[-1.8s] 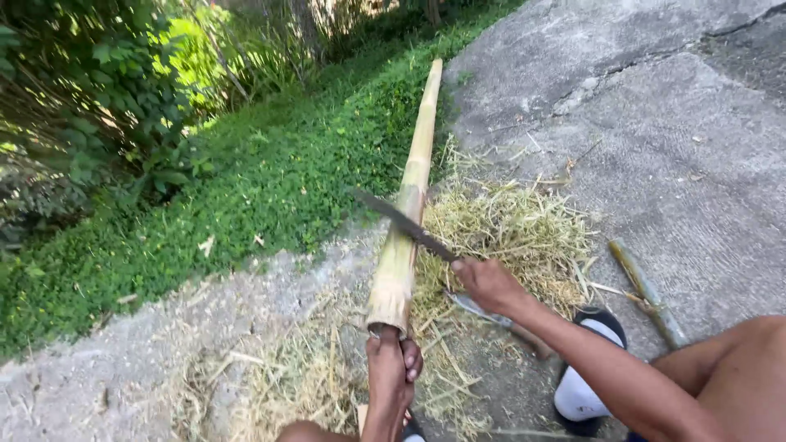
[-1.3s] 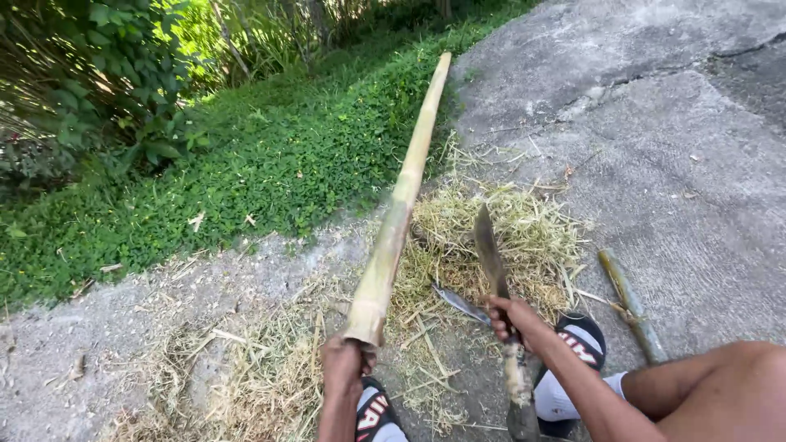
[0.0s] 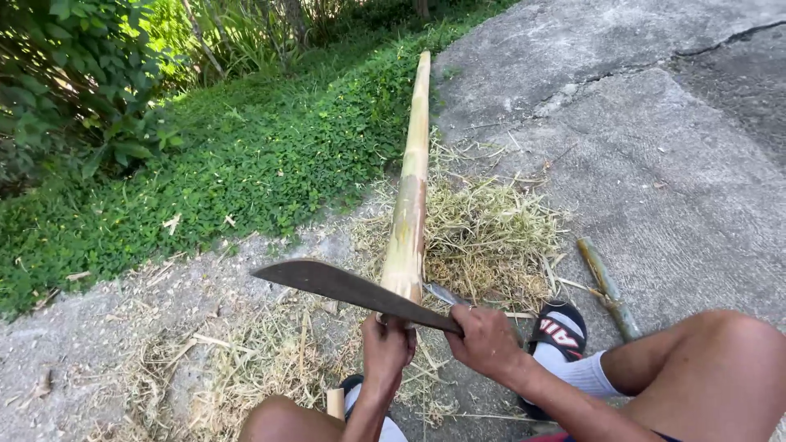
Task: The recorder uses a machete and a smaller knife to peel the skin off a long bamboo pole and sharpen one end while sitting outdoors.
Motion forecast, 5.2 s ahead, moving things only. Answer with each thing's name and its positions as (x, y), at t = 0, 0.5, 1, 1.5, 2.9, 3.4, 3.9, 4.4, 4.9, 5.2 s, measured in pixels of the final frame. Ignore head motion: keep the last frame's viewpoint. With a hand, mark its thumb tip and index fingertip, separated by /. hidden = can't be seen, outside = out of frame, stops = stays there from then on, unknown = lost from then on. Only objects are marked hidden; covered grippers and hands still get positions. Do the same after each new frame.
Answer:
long bamboo pole: (413, 187) (412, 185) (408, 180) (400, 178) (394, 183) (393, 181) (396, 180) stops
machete: (381, 301) (383, 298) (377, 315) (368, 331) (368, 294) (362, 310) (374, 280) (367, 311) (377, 297) (370, 302)
left hand: (400, 309)/(410, 322) (394, 304)/(408, 317) (386, 307)/(398, 323) (381, 312)/(371, 294) (362, 308)/(375, 311) (363, 307)/(376, 312) (365, 299)/(380, 309) (364, 299)/(382, 303) (372, 301)/(389, 313) (372, 299)/(385, 302)
right hand: (447, 329)/(458, 323) (457, 314)/(459, 306) (454, 309)/(452, 298) (432, 294)/(435, 283) (445, 287)/(452, 290) (444, 302)/(447, 304) (443, 294)/(445, 293) (444, 304)/(441, 292) (454, 300)/(458, 298) (454, 301)/(451, 295)

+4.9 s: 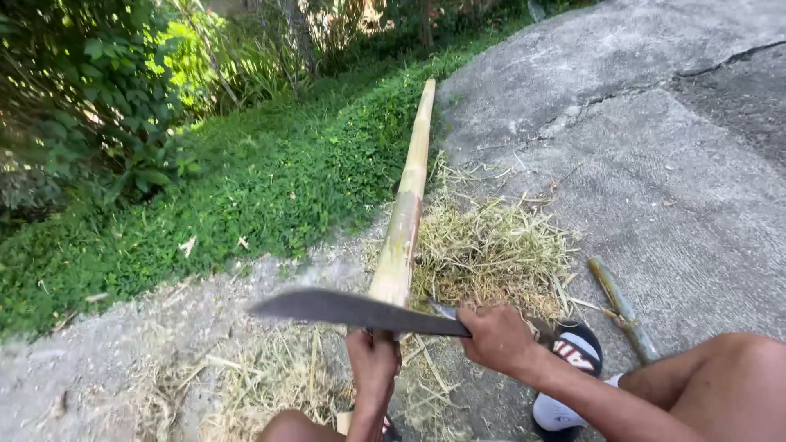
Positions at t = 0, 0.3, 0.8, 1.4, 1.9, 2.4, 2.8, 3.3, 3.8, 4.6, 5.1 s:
machete: (387, 317) (380, 323) (385, 316) (397, 301) (399, 273) (404, 282) (379, 324) (386, 310) (397, 297) (405, 289) (390, 309)
left hand: (382, 321)/(400, 333) (382, 319)/(395, 322) (376, 320)/(394, 321) (383, 322)/(397, 333) (383, 319)/(398, 330) (394, 328)/(406, 333) (401, 325)/(412, 333) (399, 318)/(406, 333) (404, 326)/(413, 337) (395, 324)/(406, 331) (400, 329)/(410, 338)
right hand: (464, 320)/(468, 317) (464, 321)/(461, 315) (467, 315)/(468, 314) (464, 312)/(467, 308) (461, 300)/(470, 300) (460, 321)/(459, 320) (451, 337)/(455, 332) (457, 327)/(463, 331) (465, 327)/(471, 326) (469, 298)/(471, 300) (473, 333)/(476, 333)

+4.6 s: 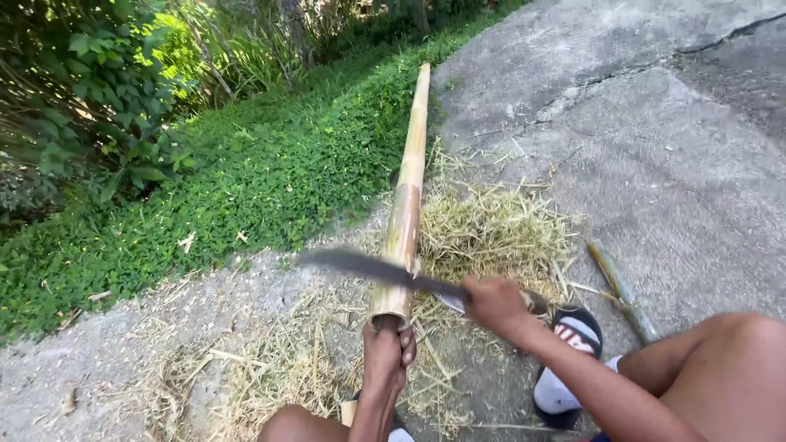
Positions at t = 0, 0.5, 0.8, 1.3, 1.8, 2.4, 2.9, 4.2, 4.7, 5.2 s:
machete: (403, 276) (389, 297) (379, 312) (383, 300) (384, 298) (383, 312) (386, 310) (378, 305) (389, 297) (388, 308)
right hand: (467, 283)/(469, 286) (472, 318)/(475, 318) (457, 331)/(460, 324) (459, 317)/(456, 307) (458, 313)/(461, 313) (459, 320)/(456, 308) (463, 317)/(465, 314) (449, 326)/(455, 323) (462, 313)/(466, 311) (466, 314)/(465, 309)

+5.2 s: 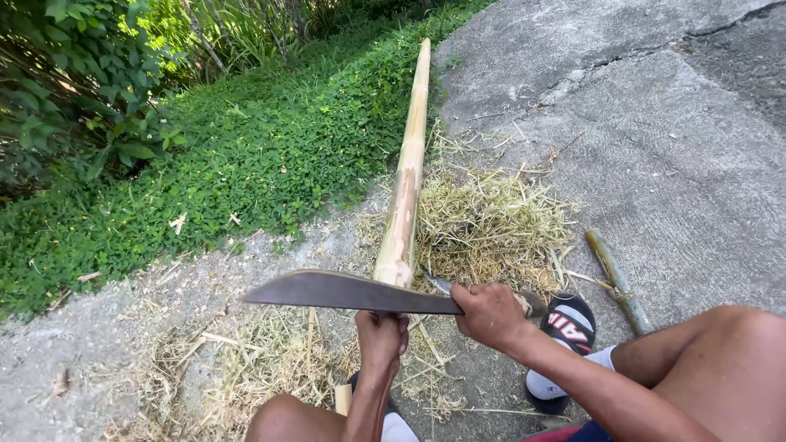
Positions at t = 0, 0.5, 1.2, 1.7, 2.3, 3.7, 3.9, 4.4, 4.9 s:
machete: (383, 297) (408, 259) (387, 295) (398, 277) (403, 277) (393, 293) (400, 275) (382, 318) (402, 271)
left hand: (396, 309)/(407, 305) (393, 306)/(407, 309) (387, 303)/(403, 310) (394, 305)/(408, 306) (395, 309)/(401, 319) (393, 311)/(397, 315) (396, 310)/(401, 310) (397, 313)/(401, 319) (401, 322)/(404, 329)
right hand: (462, 305)/(463, 300) (467, 287)/(473, 289) (466, 294)/(465, 292) (464, 295)/(469, 297) (466, 299)/(469, 300) (465, 291)/(468, 290) (466, 297)/(471, 300) (461, 320)/(463, 309) (468, 294)/(468, 286)

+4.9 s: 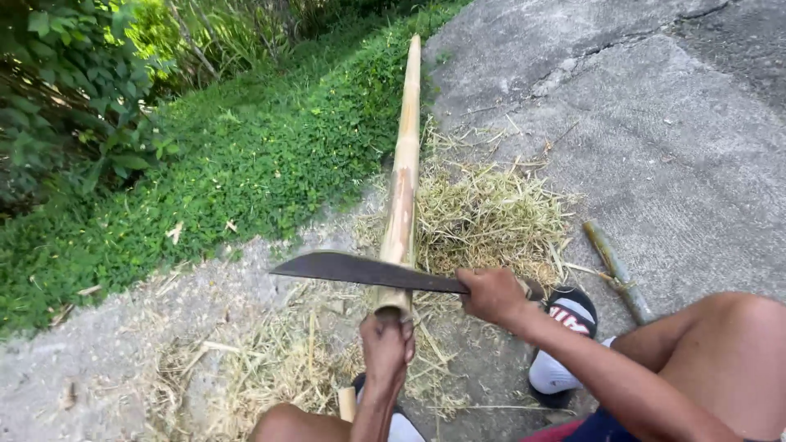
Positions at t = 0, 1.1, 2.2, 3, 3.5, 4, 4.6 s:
machete: (395, 276) (405, 267) (372, 324) (382, 283) (387, 280) (384, 293) (383, 288)
left hand: (397, 328)/(401, 336) (394, 330)/(404, 333) (387, 316)/(403, 322) (388, 317)/(398, 326) (391, 316)/(401, 330) (392, 312)/(401, 324) (394, 317)/(402, 320)
right hand: (463, 295)/(463, 288) (464, 293)/(469, 295) (449, 325)/(451, 318) (451, 305)/(456, 306) (453, 297)/(458, 298) (457, 302)/(456, 296) (459, 296)/(463, 299)

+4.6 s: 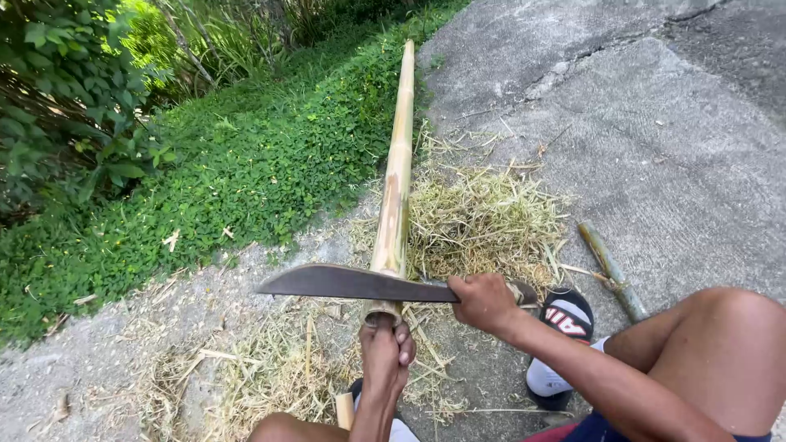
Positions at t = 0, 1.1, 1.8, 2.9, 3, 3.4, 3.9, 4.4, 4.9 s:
machete: (383, 287) (457, 235) (379, 326) (387, 293) (388, 317) (399, 265) (393, 272) (391, 276) (377, 298)
left hand: (394, 316)/(401, 319) (367, 327)/(353, 316) (380, 325)/(393, 327) (382, 328)/(377, 294) (389, 321)/(391, 307) (388, 318)/(379, 287) (385, 331)/(376, 298) (384, 324)/(378, 292) (375, 323)/(378, 306)
right hand: (459, 295)/(462, 298) (481, 275)/(485, 286) (435, 336)/(457, 330) (448, 318)/(465, 319) (451, 316)/(468, 316) (451, 305)/(469, 317) (444, 307)/(462, 317) (440, 298)/(458, 308) (428, 311)/(447, 308)

